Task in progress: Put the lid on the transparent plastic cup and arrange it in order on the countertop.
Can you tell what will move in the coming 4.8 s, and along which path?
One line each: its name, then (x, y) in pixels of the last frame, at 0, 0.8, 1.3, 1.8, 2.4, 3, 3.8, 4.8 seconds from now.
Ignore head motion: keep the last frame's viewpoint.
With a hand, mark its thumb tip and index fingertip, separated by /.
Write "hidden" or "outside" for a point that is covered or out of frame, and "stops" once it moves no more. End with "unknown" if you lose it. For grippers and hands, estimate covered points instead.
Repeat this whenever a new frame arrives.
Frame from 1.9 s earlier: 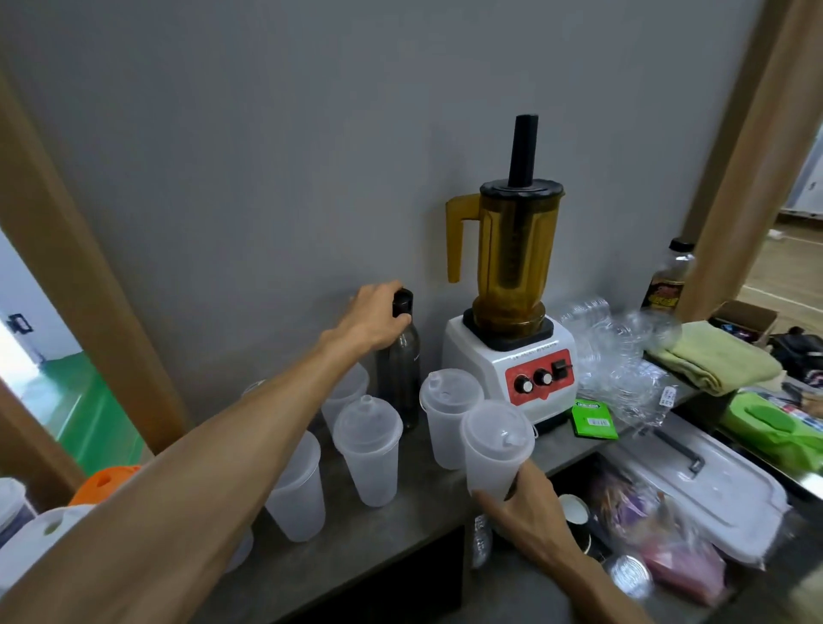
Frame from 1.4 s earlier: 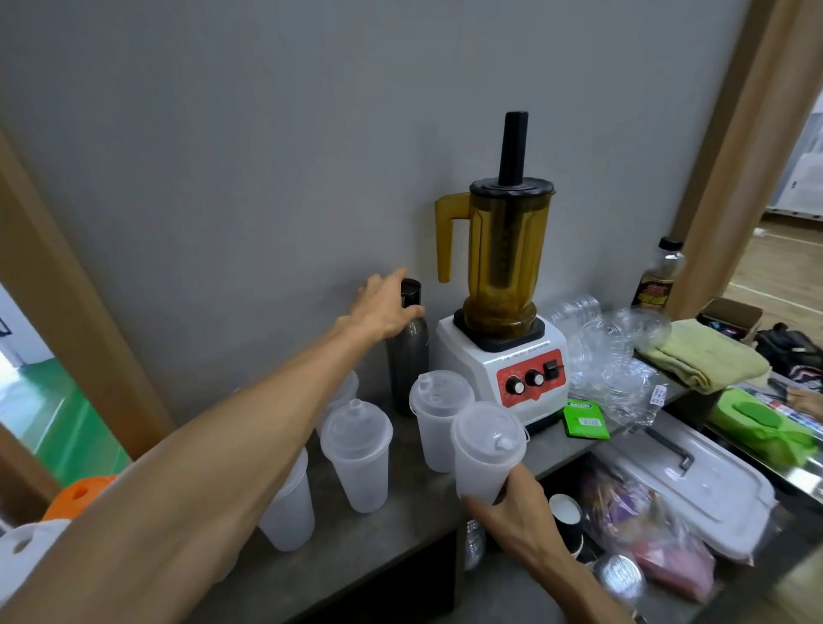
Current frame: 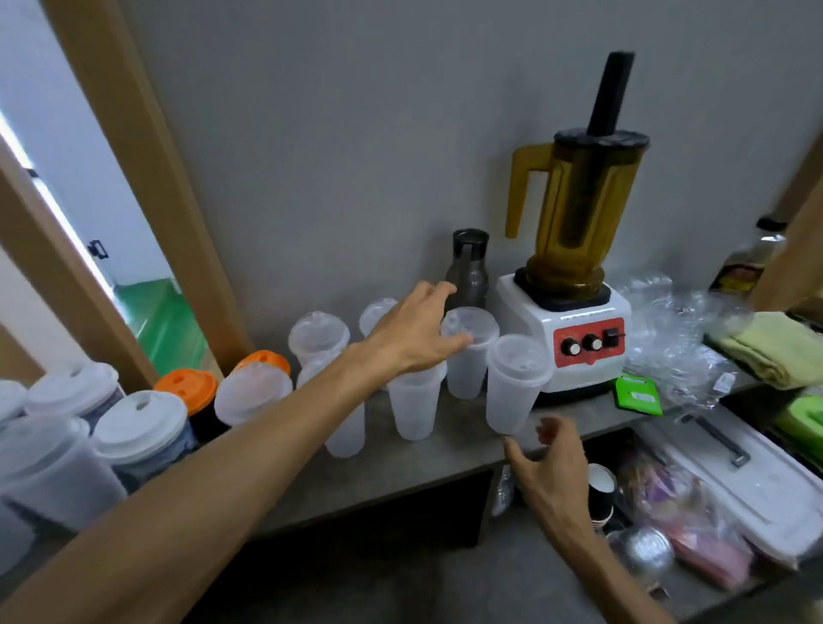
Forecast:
translucent lidded plastic cup: hidden outside outside (238, 477) (254, 481) (251, 488) (264, 477) (277, 478)
left hand: (472, 335)/(454, 286) outside outside (259, 502)/(227, 429) (275, 506)/(249, 441) (258, 493)/(246, 430) (222, 465)/(241, 426) (225, 444)/(234, 454)
right hand: (501, 447)/(534, 427) outside outside (283, 447)/(258, 455) (306, 439)/(275, 421) (261, 473)/(275, 424) (238, 536)/(269, 456) (253, 544)/(269, 472)

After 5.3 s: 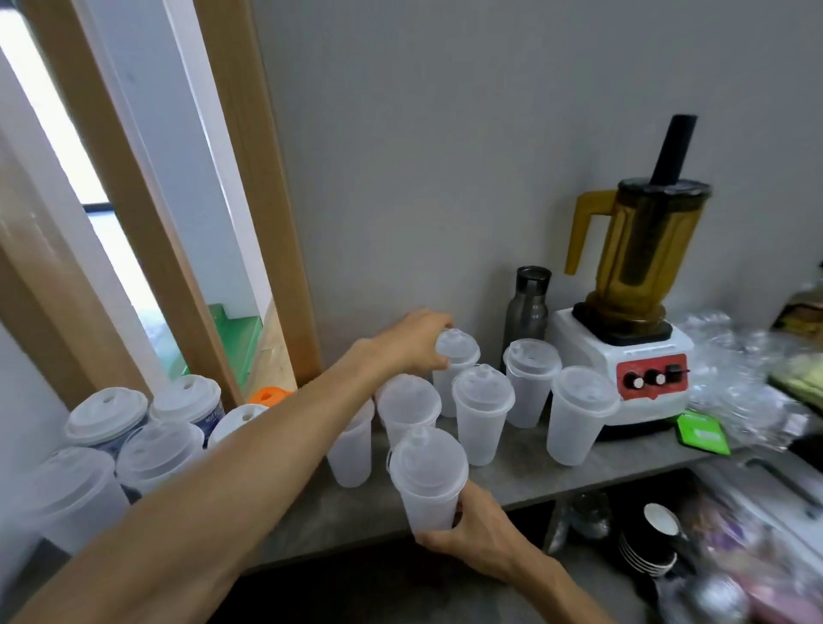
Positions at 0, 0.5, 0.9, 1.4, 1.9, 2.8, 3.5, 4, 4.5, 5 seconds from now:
translucent lidded plastic cup: (428, 481) (518, 463) (514, 459) (513, 458) (509, 426) stops
translucent lidded plastic cup: (454, 368) (452, 371) (473, 349) (475, 341) stops
translucent lidded plastic cup: (481, 413) (481, 413) (481, 413) (476, 411) (455, 397) (447, 387) stops
translucent lidded plastic cup: outside outside outside outside outside outside outside (317, 499) (347, 488) (348, 488)
left hand: (449, 360)/(449, 328) (453, 368)/(466, 334) (473, 351)/(475, 322) (492, 394)/(497, 352) (471, 387)/(461, 348) outside outside (348, 536)/(302, 454) (378, 533)/(348, 472) (375, 541)/(354, 482)
right hand: (417, 536)/(422, 474) (501, 511)/(506, 473) (499, 504)/(504, 454) (496, 505)/(504, 451) (487, 471)/(507, 430) outside outside (368, 486)/(343, 474) (387, 457)/(367, 441) (346, 446)/(358, 439)

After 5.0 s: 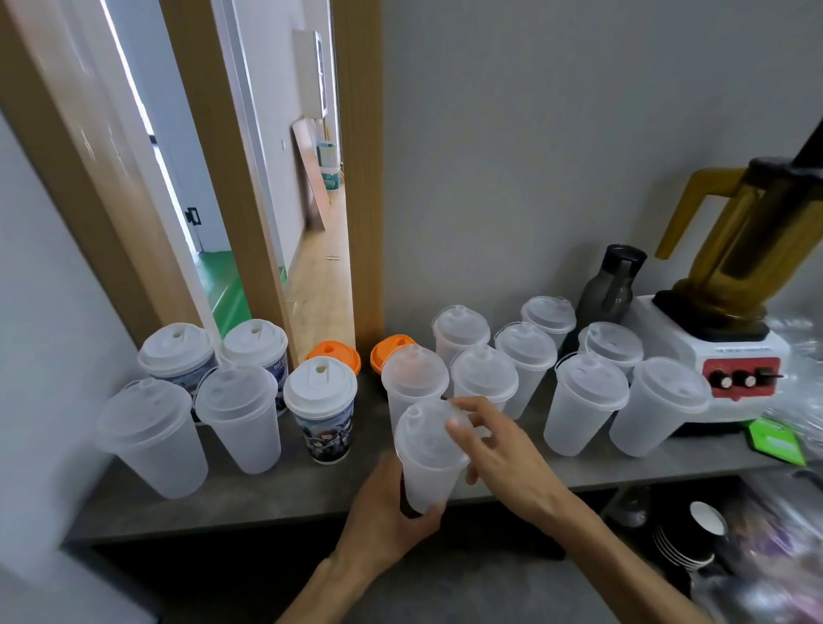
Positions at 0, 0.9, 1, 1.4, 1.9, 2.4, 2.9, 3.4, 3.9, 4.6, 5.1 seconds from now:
translucent lidded plastic cup: (432, 453) (430, 454) (429, 454) (425, 455) (410, 458) (411, 450) (411, 451) (408, 456) (203, 513) (34, 506) (36, 506)
left hand: (449, 506)/(426, 447) (452, 505)/(432, 446) (452, 505)/(434, 446) (451, 494)/(441, 450) (448, 493)/(417, 436) (449, 486)/(420, 432) (445, 494)/(412, 439) (443, 502)/(421, 448) (280, 553)/(234, 499) (101, 537)/(46, 514) (104, 542)/(41, 522)
right hand: (445, 413)/(444, 405) (448, 462)/(456, 405) (437, 472)/(453, 407) (406, 457)/(450, 403) (401, 469)/(427, 390) (395, 453)/(438, 390) (389, 448)/(435, 389) (368, 461)/(432, 401) (162, 549)/(215, 424) outside/(30, 394) (111, 367)/(156, 322)

